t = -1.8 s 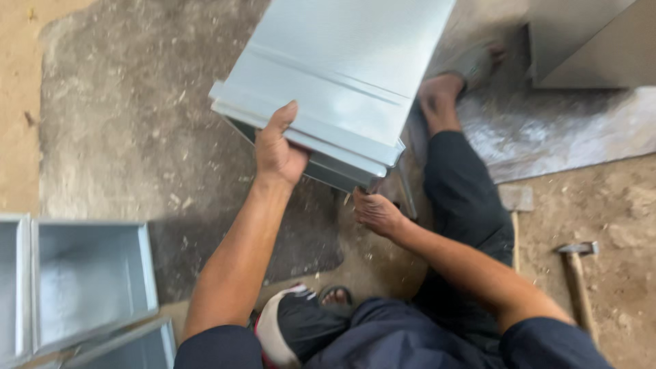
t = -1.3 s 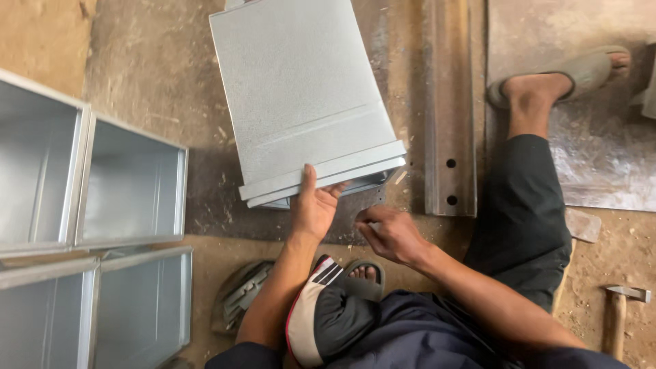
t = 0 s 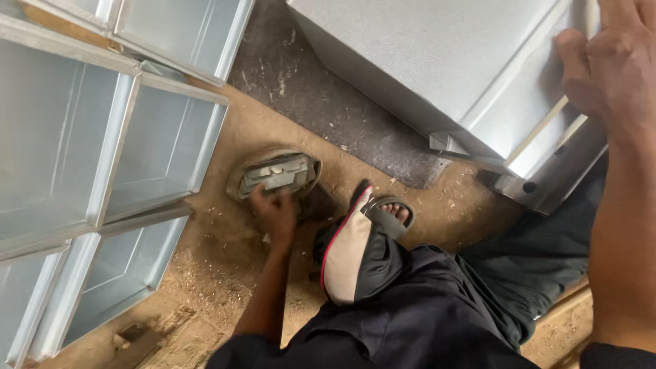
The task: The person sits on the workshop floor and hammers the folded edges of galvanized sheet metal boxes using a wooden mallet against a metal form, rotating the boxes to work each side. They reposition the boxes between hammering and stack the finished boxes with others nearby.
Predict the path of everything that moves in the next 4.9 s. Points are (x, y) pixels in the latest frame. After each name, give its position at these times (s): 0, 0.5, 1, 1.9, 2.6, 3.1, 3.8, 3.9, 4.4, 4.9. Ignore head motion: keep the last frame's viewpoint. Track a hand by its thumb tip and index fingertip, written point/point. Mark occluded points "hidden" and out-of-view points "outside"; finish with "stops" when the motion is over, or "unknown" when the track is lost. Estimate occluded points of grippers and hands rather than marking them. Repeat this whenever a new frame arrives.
galvanized sheet metal box with feet: (451, 72) (455, 14) (489, 4) (464, 61) (484, 62) stops
oval bowl of metal pieces: (277, 176) (270, 170) outside (529, 37) stops
wooden mallet: (616, 277) (616, 277) (616, 277) (616, 277) (616, 277) (615, 295) (503, 173) (492, 157) (585, 217) (575, 205)
dark flat metal forming tool with handle: (319, 203) (319, 203) (319, 203) (319, 203) (319, 203) (310, 174) (448, 174) (447, 173) (474, 185) (476, 183)
left hand: (286, 183)/(261, 174) (265, 186)/(238, 169) (384, 46)/outside (335, 52)/(300, 18) (351, 211)/(334, 202) (329, 191)/(312, 191) (442, 177)/(431, 194) (448, 169)/(439, 187) (472, 185)/(479, 192) (474, 186)/(480, 190)
right hand: (577, 53)/(583, 49) (556, 29)/(555, 65) (618, 19)/outside (577, 106)/(622, 64) (567, 299)/(578, 305) (581, 304)/(571, 316) (525, 239)/(540, 270) (515, 217)/(534, 250) (613, 276)/(603, 291) (619, 273)/(627, 309)

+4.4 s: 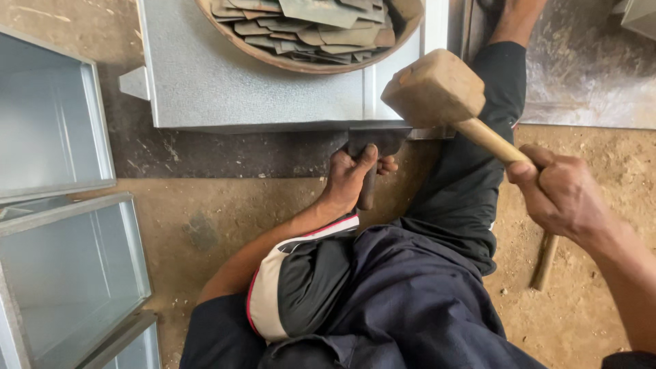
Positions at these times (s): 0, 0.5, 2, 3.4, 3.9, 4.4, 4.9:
wooden mallet: (472, 125) (465, 118) (376, 121) (222, 98) (161, 94) (165, 84) (240, 82)
dark flat metal forming tool with handle: (373, 149) (373, 146) (329, 147) (238, 140) (213, 135) (219, 132) (251, 128)
left hand: (371, 150)/(383, 152) (372, 150)/(383, 149) (326, 149)/(340, 150) (226, 143)/(246, 145) (202, 138)/(220, 142) (211, 138)/(224, 142) (238, 131)/(253, 136)
right hand: (514, 162)/(517, 177) (515, 157)/(539, 182) (464, 148)/(489, 169) (325, 117)/(360, 134) (281, 111)/(328, 129) (294, 106)/(334, 126) (347, 115)/(349, 106)

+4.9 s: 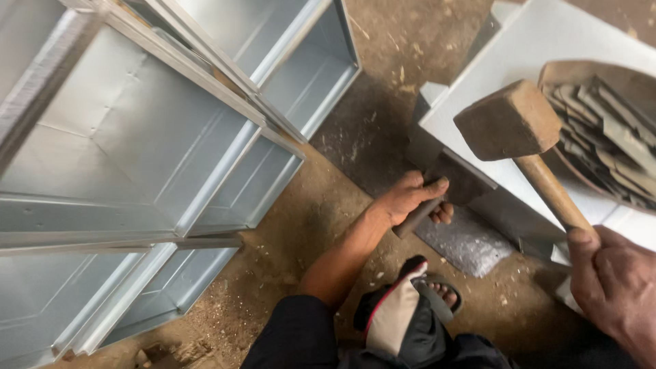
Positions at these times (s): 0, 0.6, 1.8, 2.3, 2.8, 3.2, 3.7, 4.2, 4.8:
wooden mallet: (531, 164) (546, 210) (642, 280) (621, 278) (616, 262) (639, 278) outside outside outside
dark flat metal forming tool with handle: (451, 187) (474, 210) (534, 253) (541, 258) (535, 253) (549, 262) (571, 273) (582, 278) (383, 258)
left hand: (440, 181)/(443, 193) (465, 207)/(470, 218) (525, 249)/(529, 261) (531, 252)/(536, 263) (526, 249)/(530, 259) (534, 256)/(543, 266) (558, 266)/(564, 275) (570, 271)/(575, 282) (390, 253)/(379, 231)
right hand: (566, 242)/(568, 235) (610, 276)/(626, 318) outside outside outside outside outside outside outside

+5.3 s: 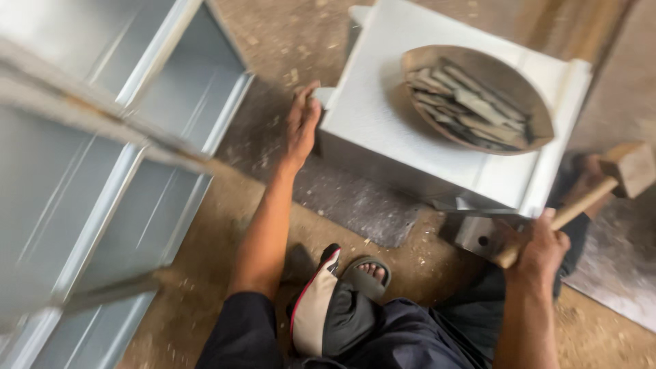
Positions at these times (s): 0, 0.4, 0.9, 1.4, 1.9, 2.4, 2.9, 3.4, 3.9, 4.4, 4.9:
galvanized sheet metal box with feet: (451, 113) (387, 114) (365, 75) (393, 91) (398, 105) (383, 115) (406, 131) (432, 164) (431, 137) stops
oval bowl of metal pieces: (476, 100) (403, 115) (375, 45) (415, 65) (412, 72) (391, 80) (423, 100) (472, 144) (464, 106) stops
wooden mallet: (597, 193) (562, 181) (503, 58) (488, 184) (557, 125) (551, 186) (583, 211) (586, 232) (544, 288) (553, 275) (570, 272)
dark flat metal forming tool with handle: (297, 261) (297, 261) (297, 261) (297, 261) (297, 261) (297, 261) (297, 261) (297, 261) (293, 263) (330, 225) (447, 239)
left hand: (313, 96)/(312, 75) (250, 149)/(259, 138) (338, 201)/(325, 188) (278, 123)/(272, 99) (370, 203)/(336, 160) (264, 95)/(254, 81) (289, 137)/(283, 121) (309, 163)/(301, 149) (296, 272)/(274, 262) (333, 240)/(328, 243) (448, 247)/(444, 254)
right hand: (546, 209)/(532, 219) (500, 213)/(487, 226) (458, 94)/(455, 91) (440, 223)/(438, 211) (507, 161)/(502, 180) (489, 223)/(483, 214) (521, 238)/(505, 240) (549, 243)/(539, 247) (509, 278)/(512, 280) (501, 264)/(503, 265) (562, 337)/(563, 351)

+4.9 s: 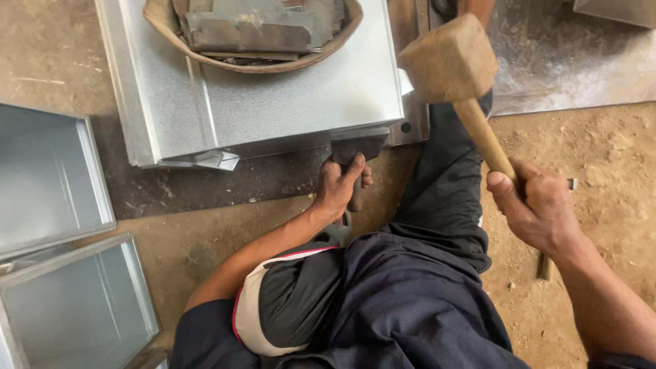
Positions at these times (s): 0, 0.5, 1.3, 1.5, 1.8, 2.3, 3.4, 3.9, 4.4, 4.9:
wooden mallet: (469, 111) (468, 126) (458, 124) (439, 127) (429, 83) (404, 83) (295, 100) (269, 67) (245, 65) (232, 84)
dark flat metal forming tool with handle: (358, 152) (367, 148) (365, 149) (355, 151) (339, 142) (306, 141) (252, 149) (231, 136) (224, 131) (215, 140)
left hand: (361, 158)/(364, 166) (371, 151)/(378, 160) (366, 157)/(372, 163) (360, 155)/(367, 164) (336, 148)/(345, 159) (302, 152)/(314, 161) (251, 156)/(261, 163) (227, 143)/(241, 157) (214, 140)/(229, 152) (213, 148)/(225, 159)
right hand: (489, 176)/(498, 184) (501, 179)/(499, 199) (497, 182)/(502, 205) (485, 189)/(491, 196) (435, 142)/(443, 148) (438, 124)/(448, 130) (361, 146)/(371, 148) (359, 125)/(341, 119) (329, 116)/(321, 102) (299, 122)/(324, 137)

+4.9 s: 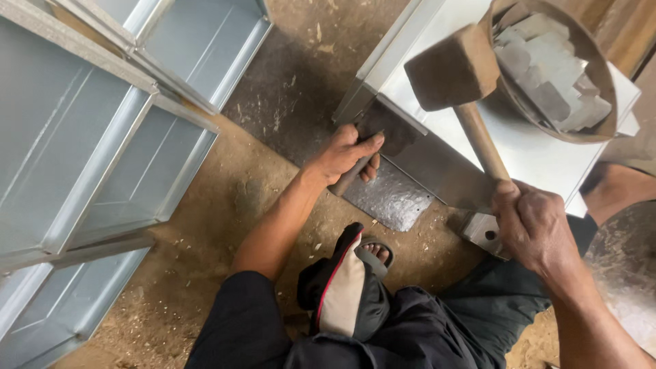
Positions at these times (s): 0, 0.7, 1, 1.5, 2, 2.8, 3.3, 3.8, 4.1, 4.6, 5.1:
wooden mallet: (469, 115) (451, 120) (472, 139) (486, 149) (505, 169) (523, 192) (537, 210) (555, 229) (553, 235) (612, 298) (605, 256)
dark flat metal forming tool with handle: (384, 131) (383, 136) (398, 150) (408, 159) (425, 173) (451, 190) (461, 199) (475, 208) (479, 211) (423, 206) hidden
left hand: (382, 137)/(377, 151) (379, 143)/(376, 152) (395, 154)/(392, 168) (407, 163)/(401, 172) (424, 175)/(417, 189) (450, 197)/(445, 206) (461, 204)/(456, 213) (475, 213)/(471, 221) (481, 216)/(477, 226) (423, 212)/(416, 219) (312, 198)/(302, 193)
right hand: (500, 185)/(500, 210) (494, 181)/(497, 211) (511, 210)/(512, 236) (518, 218)/(529, 255) (533, 238)/(542, 275) (546, 268)/(554, 304) (552, 288)/(561, 323) (566, 305)/(573, 346) (568, 306)/(576, 347) (574, 337)/(547, 353) (536, 273)/(515, 287)

